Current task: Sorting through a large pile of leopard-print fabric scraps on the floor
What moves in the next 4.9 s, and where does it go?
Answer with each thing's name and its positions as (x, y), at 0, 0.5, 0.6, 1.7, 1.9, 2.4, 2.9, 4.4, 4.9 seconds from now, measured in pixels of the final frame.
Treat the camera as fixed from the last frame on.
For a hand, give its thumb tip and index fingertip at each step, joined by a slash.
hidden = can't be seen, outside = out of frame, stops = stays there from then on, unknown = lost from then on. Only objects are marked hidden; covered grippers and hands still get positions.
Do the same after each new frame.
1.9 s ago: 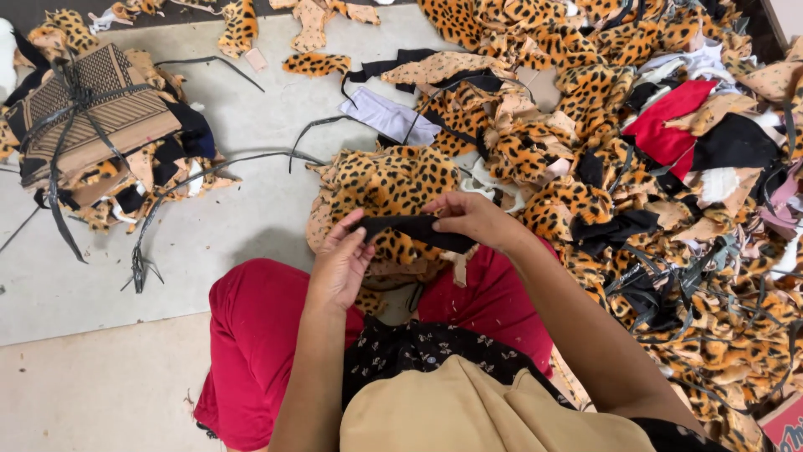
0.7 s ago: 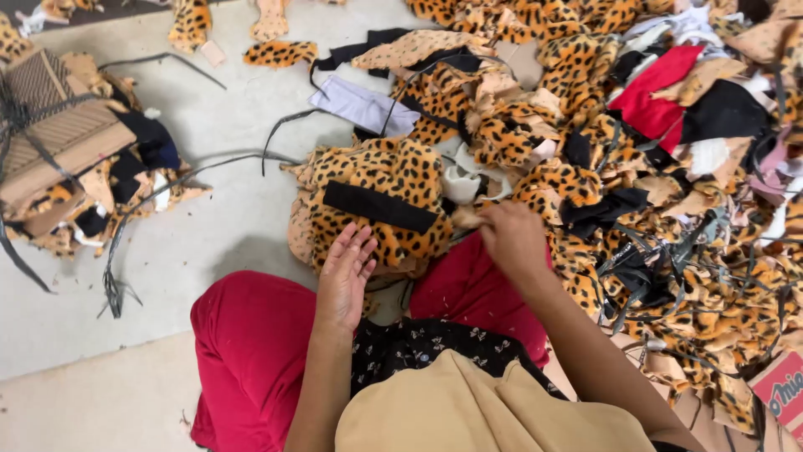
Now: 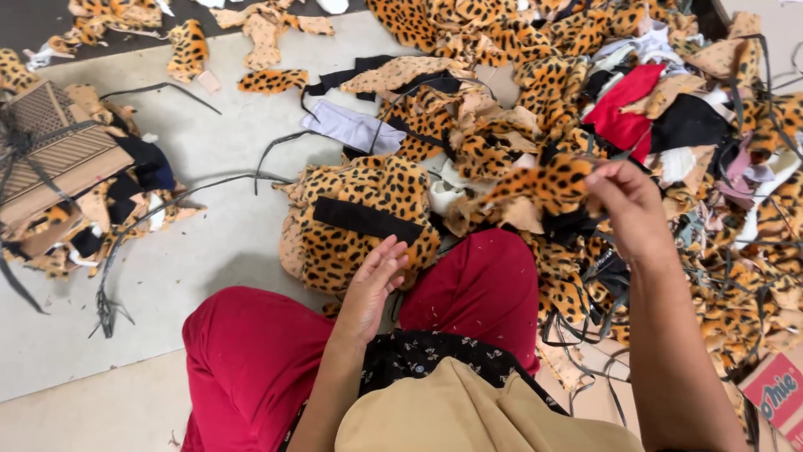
tapered leopard-print scrap: (546, 183) (481, 228) (443, 224) (364, 198) stops
broad leopard-print scrap: hidden hidden hidden hidden hidden hidden hidden (480, 260) (457, 321)
left hand: (392, 258)/(395, 239) (429, 260)/(436, 237) (417, 259)/(422, 236) (317, 277)/(320, 258) (325, 275)/(328, 256) (358, 238)/(342, 214) (382, 236)/(358, 211) (411, 245)/(427, 225) (417, 320)/(414, 290)
right hand: (586, 180)/(593, 182) (494, 198)/(480, 184) (460, 214)/(463, 195) (408, 196)/(405, 192) (384, 230)/(385, 220) (348, 231)/(341, 197) (357, 238)/(348, 205) (515, 204)/(505, 176) (477, 305)/(462, 251)

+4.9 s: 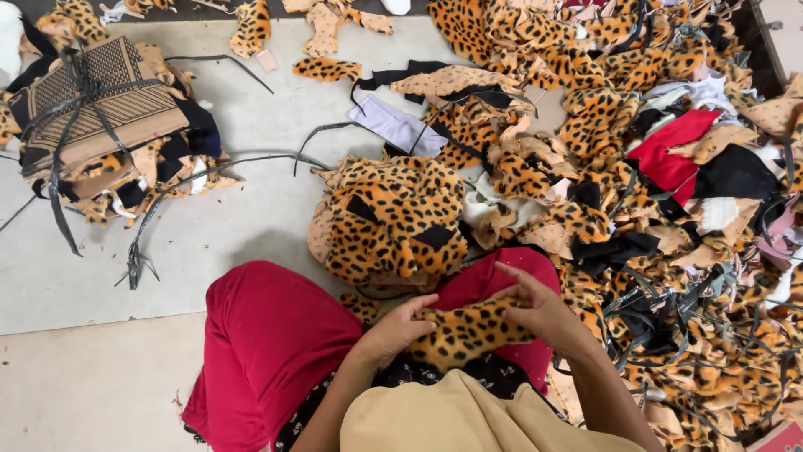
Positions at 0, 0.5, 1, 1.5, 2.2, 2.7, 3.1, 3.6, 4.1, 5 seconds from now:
broad leopard-print scrap: (470, 331) (389, 222) (372, 217) stops
pale leopard-print scrap: hidden hidden hidden hidden hidden hidden (525, 128) (529, 144) (488, 277) (418, 207)
left hand: (437, 323)/(436, 293) (370, 250)/(357, 221) (376, 242)/(350, 221) (377, 246)/(352, 222) (469, 276)/(458, 255) (450, 249)/(427, 224) (435, 216)/(424, 216) (445, 213)/(445, 213) (486, 291)/(494, 289) (411, 244)/(392, 217)
right hand: (502, 317)/(494, 262) (397, 183)/(375, 148) (358, 216)/(356, 185) (365, 216)/(355, 190) (457, 258)/(460, 227) (465, 219)/(470, 193) (486, 133)/(496, 119) (563, 121)/(561, 119) (509, 324)/(517, 316) (425, 179)/(428, 203)

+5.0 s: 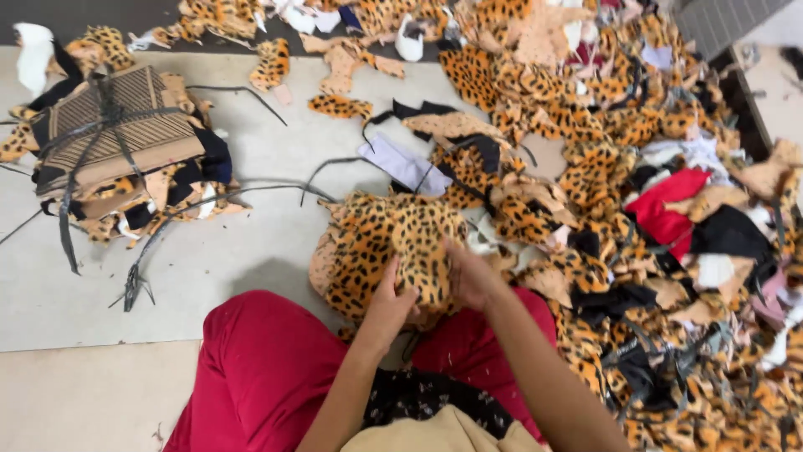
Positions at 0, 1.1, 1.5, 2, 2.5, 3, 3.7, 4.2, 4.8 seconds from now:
pale leopard-print scrap: (424, 251) (432, 235) stops
large orange leopard-print scrap: (462, 173) (462, 173) (462, 173) (462, 173) (465, 169) (546, 224) (455, 389) (426, 342) (393, 284)
left hand: (415, 288)/(396, 259) (414, 273)/(394, 242) (412, 278)/(396, 251) (388, 282)/(371, 255) (379, 271)/(358, 249) (446, 265)/(449, 257) (460, 362)/(465, 339) (411, 341)/(413, 319) (351, 281)/(356, 266)
right hand: (432, 225)/(433, 248) (378, 254)/(374, 224) (383, 258)/(376, 232) (432, 216)/(425, 195) (466, 193)/(469, 184) (573, 222)/(566, 214) (460, 338)/(440, 314) (432, 320)/(427, 316) (423, 298)/(427, 272)

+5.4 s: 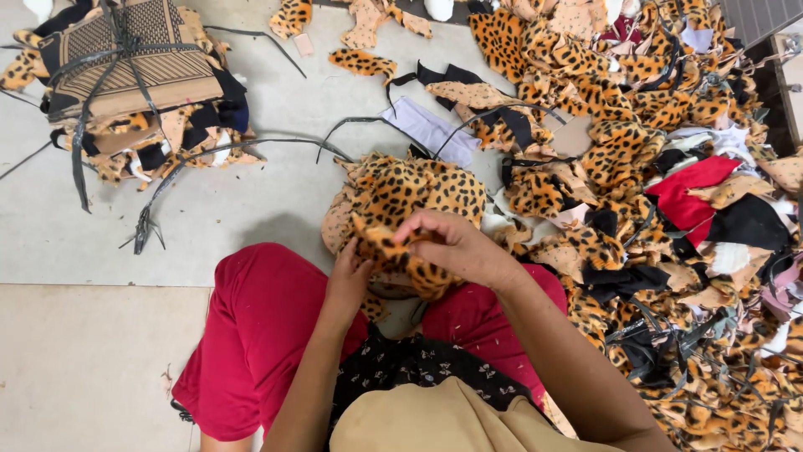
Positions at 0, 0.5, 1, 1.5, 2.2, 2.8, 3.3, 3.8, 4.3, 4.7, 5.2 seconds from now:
large orange leopard-print scrap: (399, 255) (391, 241) (405, 227) (405, 227) (405, 227) (405, 227) (405, 227) (405, 227) (405, 227) (405, 227) hidden
rounded leopard-print scrap: hidden hidden hidden hidden hidden (497, 125) (485, 250) (445, 334) (420, 273) (422, 213) (414, 196)
left hand: (372, 258)/(356, 236) (355, 256)/(343, 243) (384, 254)/(364, 226) (421, 244)/(406, 218) (390, 253)/(370, 230) (393, 241)/(373, 220) (442, 251)/(449, 242) (444, 310)/(446, 311) (410, 239)/(414, 240) (373, 244)/(382, 238) (362, 231)/(361, 212)
right hand: (412, 252)/(396, 244) (419, 228)/(429, 184) (420, 213)/(422, 181) (395, 232)/(392, 198) (451, 169)/(443, 157) (508, 123)/(497, 123) (527, 244)/(522, 235) (458, 310)/(439, 290) (448, 281)/(451, 273) (417, 203)/(409, 189) (446, 194)/(445, 180)

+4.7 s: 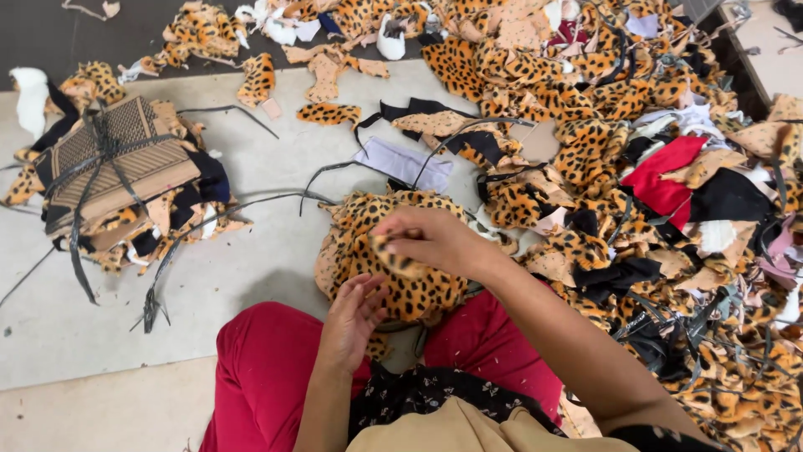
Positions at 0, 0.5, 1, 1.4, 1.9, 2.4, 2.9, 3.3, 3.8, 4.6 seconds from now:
rounded leopard-print scrap: (399, 251) (400, 228) stops
long narrow leopard-print strip: hidden hidden hidden hidden hidden (514, 202) (489, 256) (464, 286) (499, 308) (523, 304)
small tan-backed leopard scrap: hidden hidden hidden hidden hidden hidden hidden (468, 330) (584, 288) hidden
white fabric scrap: (484, 230) (484, 230) (484, 230) (484, 230) (484, 230) (484, 230) (484, 230) (484, 230) (484, 230) (491, 246)
left hand: (360, 287)/(369, 279) (348, 276)/(345, 257) (406, 246)/(388, 223) (404, 256)/(392, 226) (409, 256)/(393, 229) (483, 259)/(465, 231) (489, 276)/(501, 271) (462, 313)/(463, 287) (506, 343)/(512, 312) (441, 308)/(442, 287)
right hand: (386, 247)/(376, 236) (427, 223)/(424, 209) (394, 248)/(392, 219) (394, 251)/(388, 224) (403, 251)/(398, 223) (514, 226)/(525, 214) (476, 334)/(478, 311) (487, 317)/(476, 317) (588, 295)/(608, 286) (507, 236)/(513, 240)

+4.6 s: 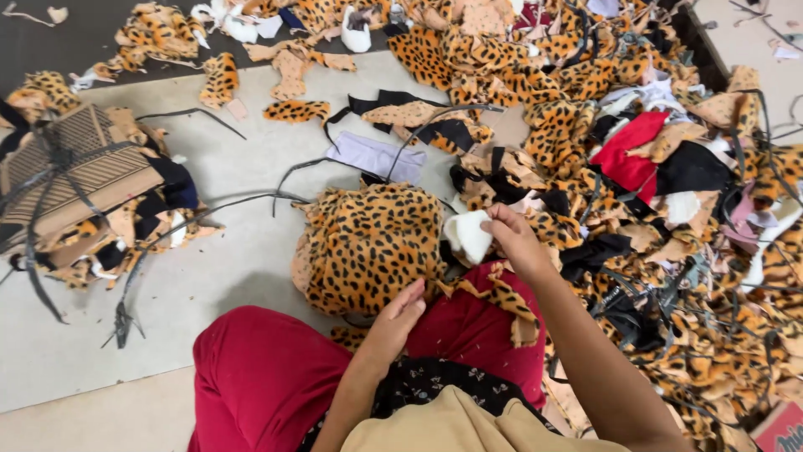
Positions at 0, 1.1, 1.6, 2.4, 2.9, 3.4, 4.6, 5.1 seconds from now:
long narrow leopard-print strip: (499, 296) (499, 296) (499, 296) (499, 296) (499, 296) (506, 250) hidden hidden
white fabric scrap: (468, 235) (395, 312) (398, 264) (413, 254) stops
small leopard-print scrap: hidden hidden hidden hidden hidden hidden (468, 289) (413, 292)
left hand: (421, 301)/(423, 280) (379, 315)/(379, 299) (377, 278)/(368, 260) (386, 258)/(366, 232) (376, 264)/(358, 242) (407, 276)/(384, 251) (426, 292)/(417, 270) (402, 313)/(402, 285)
right hand: (483, 224)/(489, 227) (418, 310)/(407, 290) (434, 252)/(426, 248) (367, 255)/(358, 222) (368, 259)/(362, 221) (512, 268)/(518, 255) (479, 307)/(471, 296) (410, 302)/(413, 291)

